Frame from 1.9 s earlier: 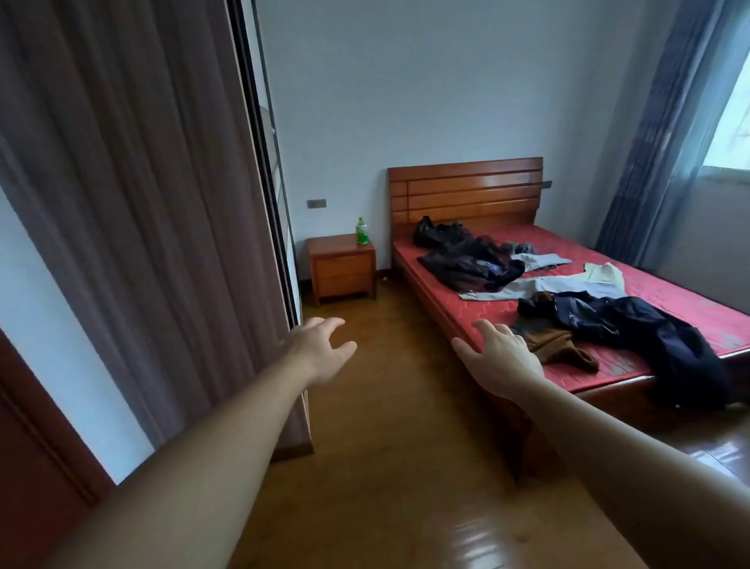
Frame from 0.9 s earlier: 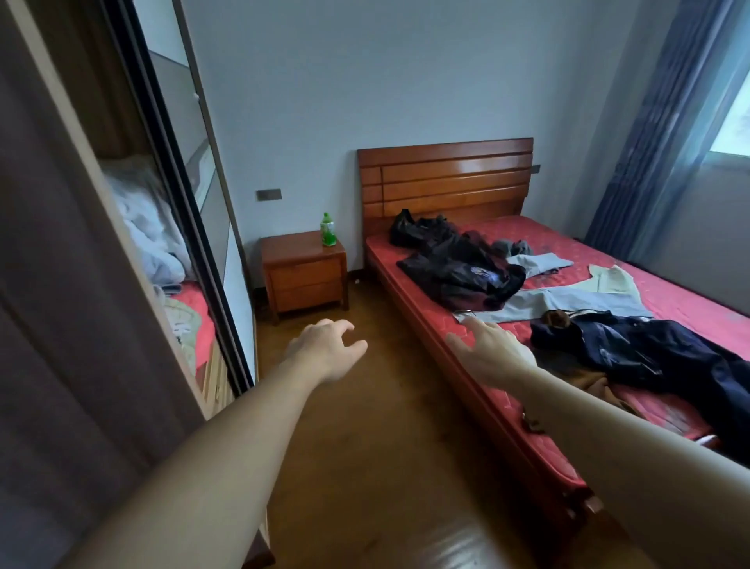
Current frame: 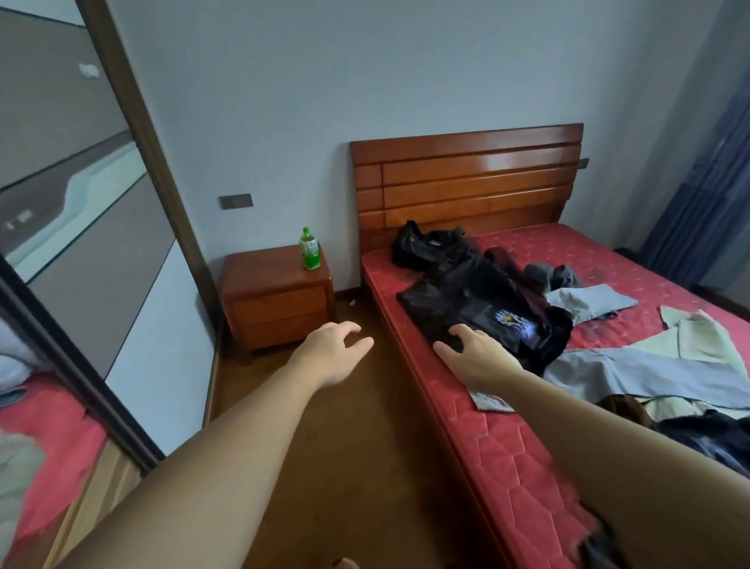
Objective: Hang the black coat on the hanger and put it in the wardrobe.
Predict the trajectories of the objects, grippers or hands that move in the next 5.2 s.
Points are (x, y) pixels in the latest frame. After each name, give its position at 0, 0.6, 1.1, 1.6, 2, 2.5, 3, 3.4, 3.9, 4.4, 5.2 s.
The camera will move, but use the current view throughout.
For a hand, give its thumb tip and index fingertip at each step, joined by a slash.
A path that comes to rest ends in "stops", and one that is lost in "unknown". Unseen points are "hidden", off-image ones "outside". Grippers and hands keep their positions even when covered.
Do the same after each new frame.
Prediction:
maroon coat with black lining and collar: (490, 307) (490, 307) (490, 307) (490, 307) (490, 307) (490, 307) (480, 311) (479, 312) (481, 302) (490, 281) (491, 215)
left hand: (370, 334)/(360, 324) (365, 232)/(360, 235) (410, 214)/(406, 217) (486, 231)/(486, 233) (496, 275)/(498, 279) (500, 307)/(502, 310) (498, 312)/(501, 315) (498, 314)/(501, 317) (498, 309)/(506, 310) (525, 259)/(544, 255) (505, 208)/(521, 227)
right hand: (435, 340)/(450, 326) (401, 232)/(415, 229) (430, 217)/(441, 219) (499, 230)/(512, 242) (511, 295)/(520, 311) (513, 351)/(527, 364) (507, 355)/(511, 373) (506, 348)/(514, 369) (518, 342)/(518, 344) (545, 252)/(541, 244) (553, 180)/(574, 171)

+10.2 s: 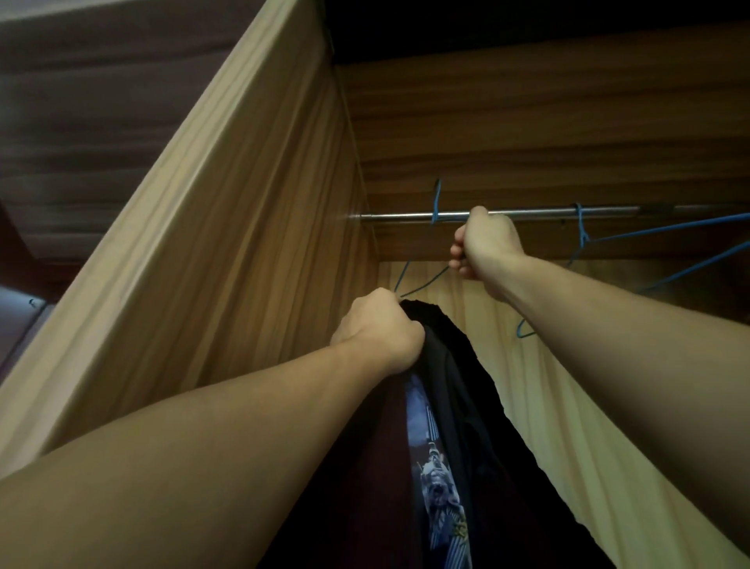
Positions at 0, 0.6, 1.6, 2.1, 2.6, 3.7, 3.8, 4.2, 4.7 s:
maroon coat with black lining and collar: (428, 463) outside hidden hidden hidden hidden hidden hidden hidden
blue wire hanger: (431, 252) (563, 298) hidden hidden hidden hidden hidden hidden hidden
left hand: (401, 322)/(406, 322) (466, 388)/(450, 362) unknown
right hand: (478, 215)/(453, 236) outside/(732, 358) unknown

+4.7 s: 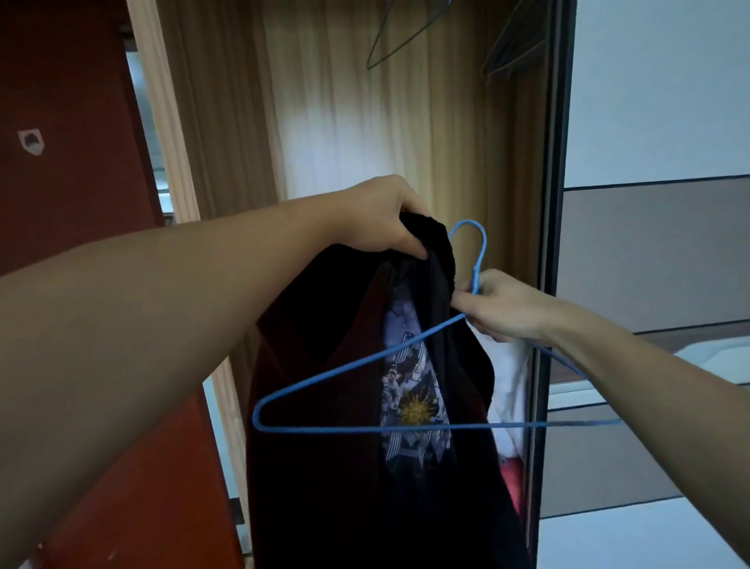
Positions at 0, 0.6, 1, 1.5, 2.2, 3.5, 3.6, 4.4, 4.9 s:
maroon coat with black lining and collar: (381, 405) (377, 420) (447, 419) (444, 430) (400, 446) (391, 434) (394, 432) (364, 451) (401, 452)
blue wire hanger: (463, 370) (427, 316) (496, 333) (571, 390) (482, 378) (480, 308) (482, 308) (371, 334) (427, 334)
left hand: (423, 254)/(432, 245) (340, 329)/(330, 329) (369, 295)/(369, 295) (450, 250)/(441, 244) (436, 274)/(427, 271) (420, 298)/(413, 293) (421, 296)/(412, 288) (317, 330)/(292, 317) (382, 322)/(364, 313)
right hand: (456, 299)/(477, 305) (427, 243)/(431, 260) (492, 255)/(497, 276) (550, 319)/(572, 338) (442, 320)/(455, 326) (479, 414)/(483, 409) (456, 412)/(472, 410) (474, 325)/(486, 326) (466, 294)/(477, 280)

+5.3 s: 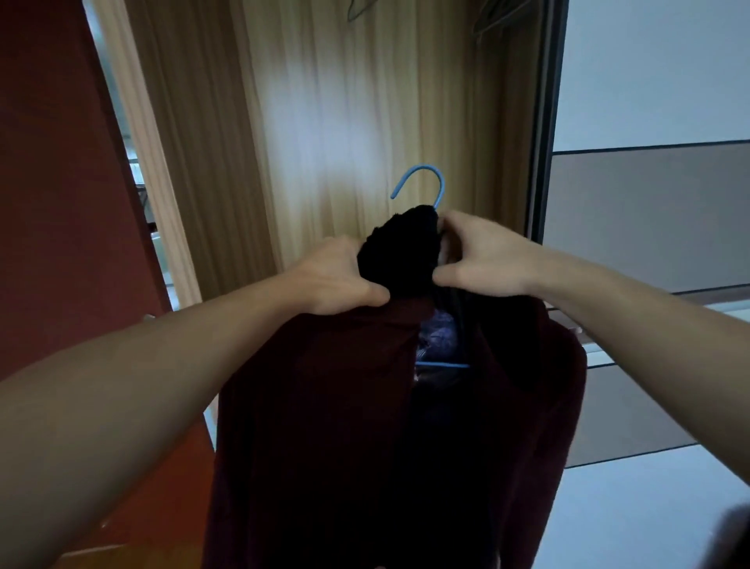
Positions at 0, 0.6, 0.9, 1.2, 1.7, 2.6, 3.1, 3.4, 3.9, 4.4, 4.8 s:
maroon coat with black lining and collar: (393, 405) (425, 404) (457, 421) (471, 429) (466, 414) (492, 381) (486, 324) (503, 256) (378, 92) (308, 67) (317, 74)
blue wire hanger: (436, 311) (432, 306) (445, 305) (467, 308) (457, 292) (421, 234) (418, 148) (436, 30) outside outside outside
left hand: (378, 297)/(363, 285) (286, 312)/(272, 298) (299, 311)/(293, 319) (367, 295)/(374, 313) (381, 282)/(404, 278) (432, 159)/(453, 194) (456, 136)/(456, 125) outside/(484, 21) outside (318, 100)/(285, 31) (323, 99)/(297, 27)
right hand: (432, 272)/(430, 241) (395, 247)/(438, 257) (406, 245)/(453, 256) (433, 249)/(482, 272) (447, 246)/(476, 266) (442, 153)/(435, 186) (488, 232)/(506, 217) (538, 117)/(543, 95) outside outside outside

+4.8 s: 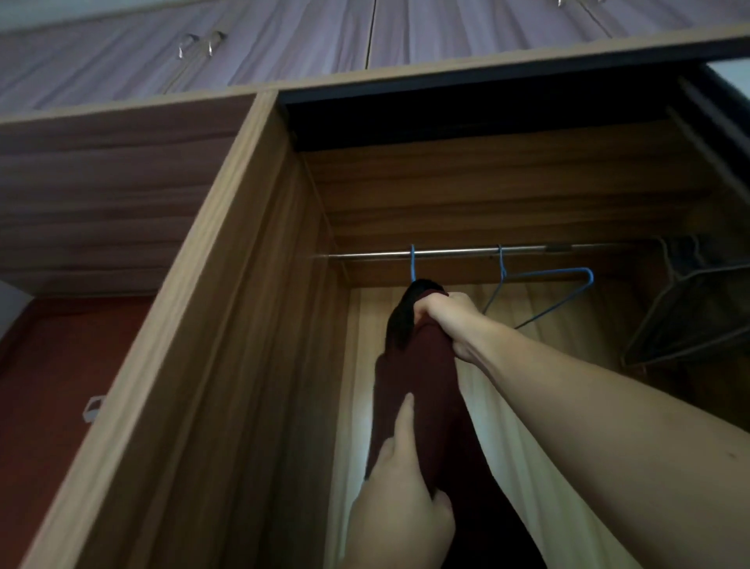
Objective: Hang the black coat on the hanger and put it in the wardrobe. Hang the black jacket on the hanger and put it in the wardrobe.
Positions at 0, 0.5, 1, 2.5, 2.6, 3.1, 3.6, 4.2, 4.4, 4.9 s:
maroon coat with black lining and collar: (434, 428) (394, 369) (375, 388) (362, 412) (356, 427) (360, 543) (360, 543) hidden hidden hidden
blue wire hanger: (414, 279) (388, 258) (380, 275) (378, 264) (380, 261) (380, 261) (380, 261) hidden hidden hidden
left hand: (443, 475)/(410, 370) (405, 397)/(390, 325) (382, 415)/(369, 342) (354, 420)/(321, 354) (349, 439)/(319, 368) (348, 563)/(311, 454) outside unknown
right hand: (413, 321)/(412, 312) (388, 290)/(390, 285) (364, 312)/(365, 307) (337, 301)/(365, 285) (335, 321)/(369, 303) (365, 420)/(406, 400) outside unknown

